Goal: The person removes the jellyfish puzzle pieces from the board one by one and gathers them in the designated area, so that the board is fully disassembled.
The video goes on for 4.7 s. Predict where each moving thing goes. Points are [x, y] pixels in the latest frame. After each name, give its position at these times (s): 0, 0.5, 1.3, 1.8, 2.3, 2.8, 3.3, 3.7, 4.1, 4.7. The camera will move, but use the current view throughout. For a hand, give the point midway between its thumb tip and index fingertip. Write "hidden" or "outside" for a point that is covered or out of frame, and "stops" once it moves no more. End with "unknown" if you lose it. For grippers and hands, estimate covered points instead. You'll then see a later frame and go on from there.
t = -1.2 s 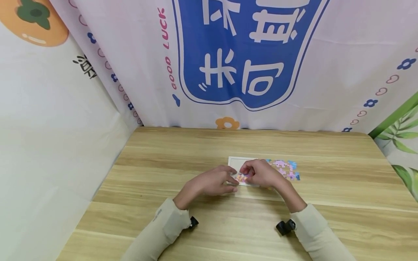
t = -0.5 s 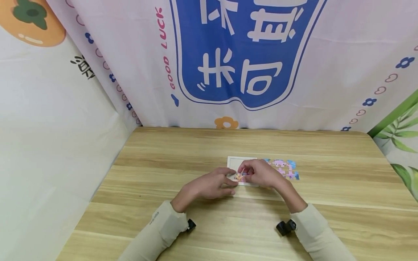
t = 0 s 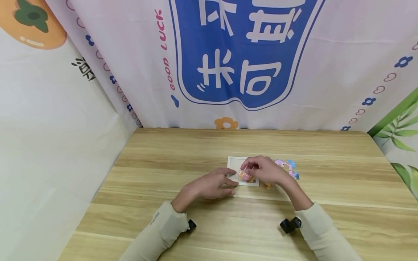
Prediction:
orange and pink puzzle piece: [246, 176] [256, 178] [273, 182] [281, 185] [281, 186] [281, 186] [281, 186] hidden hidden hidden
right hand: [239, 171] [251, 174] [267, 178] [274, 181] [274, 184] [275, 186] [274, 185] [267, 180] [259, 178] [249, 177]

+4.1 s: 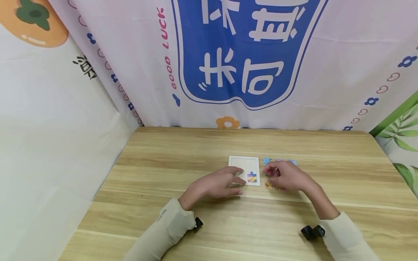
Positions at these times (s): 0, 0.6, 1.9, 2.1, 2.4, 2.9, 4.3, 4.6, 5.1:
blue, purple and orange corner puzzle piece: [252, 178] [254, 177] [255, 176] [254, 176] [254, 176] [260, 177] [280, 184] [287, 184] [299, 187]
right hand: [260, 177] [250, 176] [249, 174] [249, 174] [250, 172] [255, 172] [274, 179] [282, 178] [292, 180]

